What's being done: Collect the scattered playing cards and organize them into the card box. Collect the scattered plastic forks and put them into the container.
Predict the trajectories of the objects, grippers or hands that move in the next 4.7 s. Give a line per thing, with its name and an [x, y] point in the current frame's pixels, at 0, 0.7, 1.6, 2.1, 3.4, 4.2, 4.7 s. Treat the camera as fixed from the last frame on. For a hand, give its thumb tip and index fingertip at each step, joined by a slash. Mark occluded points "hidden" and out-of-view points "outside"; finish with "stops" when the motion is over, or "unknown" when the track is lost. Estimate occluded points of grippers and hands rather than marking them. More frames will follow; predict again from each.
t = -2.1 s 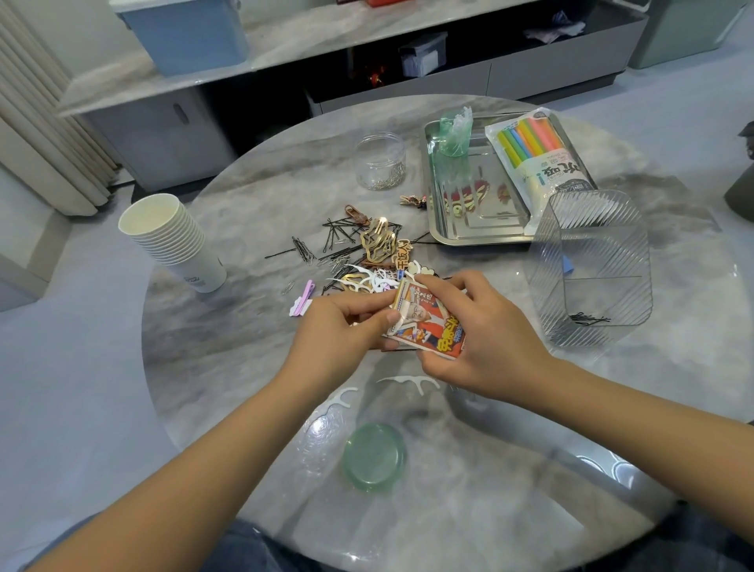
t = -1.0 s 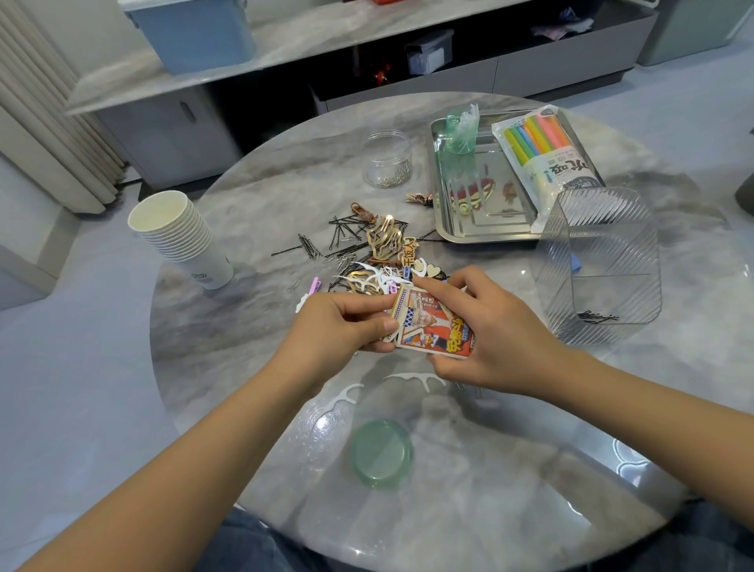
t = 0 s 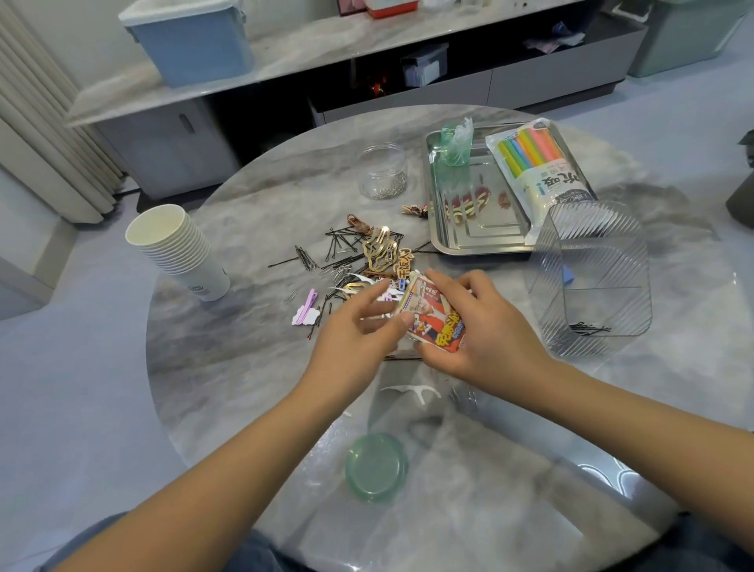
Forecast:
red playing card box: [431, 314] [478, 187] [457, 179] [458, 186] stops
green translucent floss pick container: [455, 144] [455, 144] [455, 144] [447, 140] [347, 282] [301, 297] [321, 312]
white plastic floss pick: hidden hidden hidden hidden hidden [350, 347] [401, 319]
left hand: [409, 314]/[399, 278] [472, 185]/[451, 172] [436, 183]/[441, 174] [433, 181]/[437, 170] [369, 324]/[337, 269] [304, 326]/[282, 284] [325, 338]/[305, 292]
right hand: [414, 340]/[424, 263] [493, 177]/[480, 167] [479, 157]/[480, 153] [435, 149]/[456, 112] [376, 291]/[375, 233] [357, 333]/[352, 325] [385, 302]/[390, 301]

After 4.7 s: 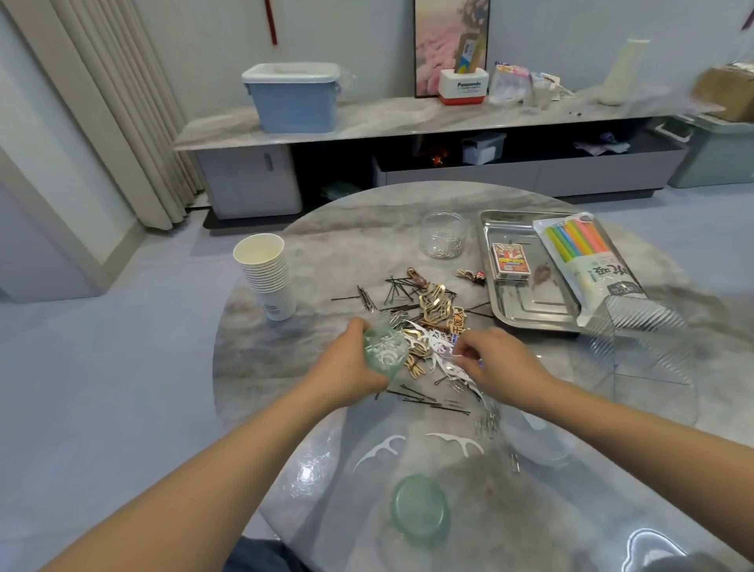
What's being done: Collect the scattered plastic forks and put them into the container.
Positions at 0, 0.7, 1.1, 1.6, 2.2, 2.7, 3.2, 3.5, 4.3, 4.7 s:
green translucent floss pick container: [385, 351] [449, 391] [442, 384] [441, 388] [435, 388] [431, 393] [420, 377] [408, 372] [363, 374] [353, 376]
white plastic floss pick: [457, 372] [466, 345] [448, 358] [442, 372] [436, 382] [432, 386] hidden hidden hidden hidden
white plastic floss pick: [456, 441] [456, 441] [456, 441] [456, 441] [456, 441] [456, 441] [456, 441] [456, 441] [402, 440] [386, 441]
left hand: [389, 375]/[376, 330] [454, 423]/[454, 364] [448, 419]/[447, 360] [441, 418]/[445, 365] [435, 413]/[442, 364] [432, 420]/[441, 368] [442, 408]/[433, 349] [429, 406]/[413, 348] [362, 404]/[354, 355] [353, 407]/[342, 358]
right hand: [445, 353]/[448, 353] [456, 352]/[458, 353] [457, 348]/[444, 338] [448, 364]/[432, 355] [438, 373]/[429, 368] [432, 376]/[428, 377] [430, 377]/[414, 346] [427, 386]/[411, 347] [402, 433]/[399, 432] [372, 454]/[366, 430]

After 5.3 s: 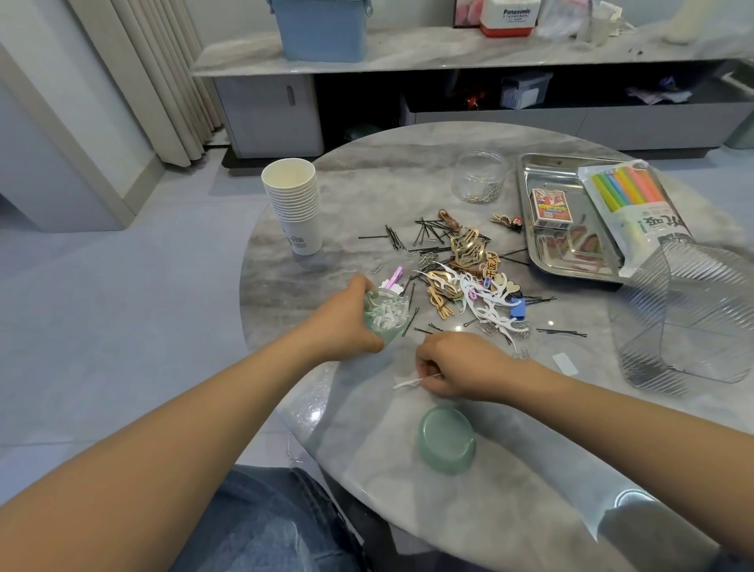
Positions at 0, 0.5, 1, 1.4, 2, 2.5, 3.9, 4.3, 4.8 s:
green translucent floss pick container: [385, 314] [387, 313] [399, 317] [477, 328] [498, 329] [498, 327] [456, 282] [476, 324] [485, 361]
white plastic floss pick: [412, 381] [420, 384] [442, 366] [513, 316] [518, 304] [493, 312] hidden hidden hidden
white plastic floss pick: [408, 383] [416, 392] [440, 368] [512, 317] [518, 304] [493, 314] hidden hidden hidden
bunch of white floss picks: [491, 310] [491, 310] [491, 310] [491, 310] hidden hidden [494, 306] [519, 297] [503, 318]
left hand: [384, 340]/[377, 290] [384, 339]/[378, 289] [394, 343]/[390, 293] [457, 354]/[463, 299] [477, 357]/[484, 302] [485, 361]/[482, 305] [450, 317]/[439, 273] [464, 358]/[467, 308] [461, 332]/[470, 309]
right hand: [424, 373]/[419, 372] [426, 394]/[431, 379] [448, 380]/[448, 370] [502, 319]/[501, 313] [513, 303]/[504, 301] [497, 310]/[490, 302] [507, 297]/[502, 302] [536, 286]/[531, 293] [508, 315]/[508, 326]

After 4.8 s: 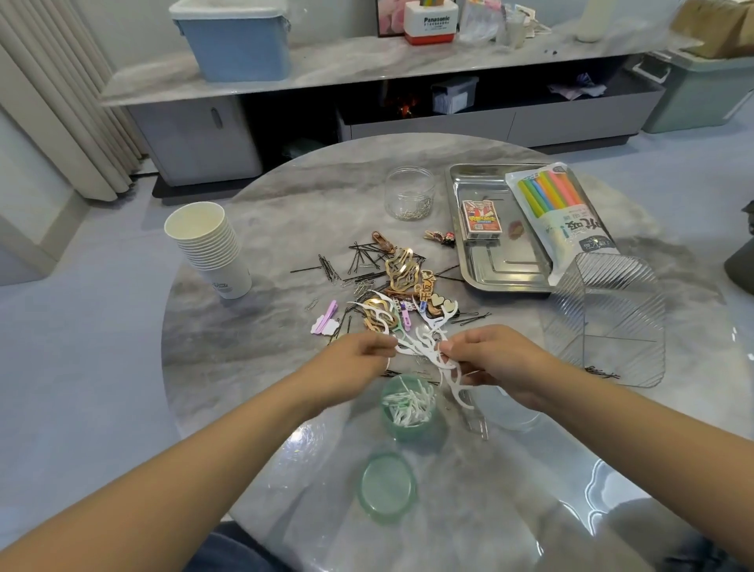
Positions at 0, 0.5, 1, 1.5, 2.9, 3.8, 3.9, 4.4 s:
bunch of white floss picks: [431, 354] [414, 350] [424, 351] [410, 351] [426, 367] [416, 384] stops
left hand: [393, 371]/[403, 343] [393, 328]/[392, 336] [411, 331]/[414, 334] [396, 335]/[391, 340] [416, 351]/[421, 354] [403, 385]/[406, 383] [399, 385]/[402, 381] [392, 396]/[399, 392]
right hand: [439, 347]/[439, 359] [430, 341]/[421, 347] [418, 330]/[414, 325] [414, 376]/[421, 369] [410, 327]/[407, 332] [419, 365]/[400, 346] [419, 364]/[401, 346] [427, 360]/[406, 354]

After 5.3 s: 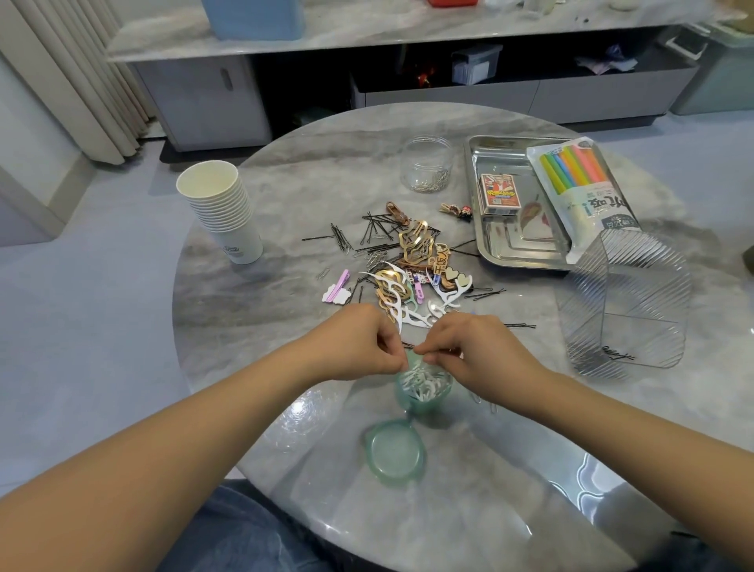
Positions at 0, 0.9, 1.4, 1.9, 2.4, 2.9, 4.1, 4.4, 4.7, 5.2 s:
bunch of white floss picks: [410, 310] [420, 313] [428, 311] [438, 314] [440, 307] [444, 309] [451, 296] [445, 300] [437, 298] [408, 315]
left hand: [403, 363]/[407, 363] [404, 302]/[406, 278] [394, 295]/[407, 286] [447, 282]/[451, 262] [443, 273]/[446, 260] [416, 341]/[404, 339] [433, 296]/[441, 294] [428, 295]/[441, 294] [423, 297]/[433, 295] [390, 305]/[402, 306]
right hand: [420, 352]/[407, 344] [427, 321]/[428, 306] [454, 303]/[449, 305] [447, 296]/[450, 267] [436, 291]/[450, 278] [450, 309]/[465, 324] [454, 301]/[454, 301] [449, 304]/[436, 304] [447, 299]/[436, 294] [436, 326]/[449, 322]

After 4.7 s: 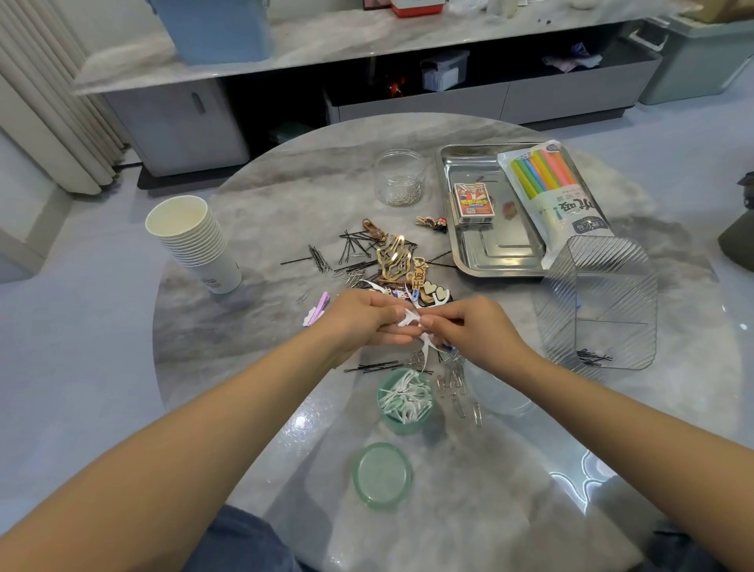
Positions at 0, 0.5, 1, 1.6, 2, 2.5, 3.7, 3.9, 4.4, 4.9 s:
bunch of white floss picks: [411, 320] [387, 339] [398, 331] [402, 329] [395, 332] [402, 316] [387, 317] [386, 337] [386, 362] [398, 380]
left hand: [400, 317]/[411, 313] [370, 326]/[381, 326] [377, 327]/[385, 322] [383, 321]/[394, 319] [371, 319]/[379, 318] [380, 315]/[388, 312] [381, 306]/[399, 301] [380, 322]/[398, 316] [386, 354]/[400, 353] [386, 379]/[402, 369]
right hand: [424, 317]/[413, 313] [417, 343]/[430, 337] [415, 319]/[419, 321] [414, 318]/[413, 318] [428, 336]/[432, 340] [418, 318]/[419, 325] [382, 335]/[394, 347] [384, 354]/[389, 357] [385, 377]/[385, 367] [402, 387]/[390, 364]

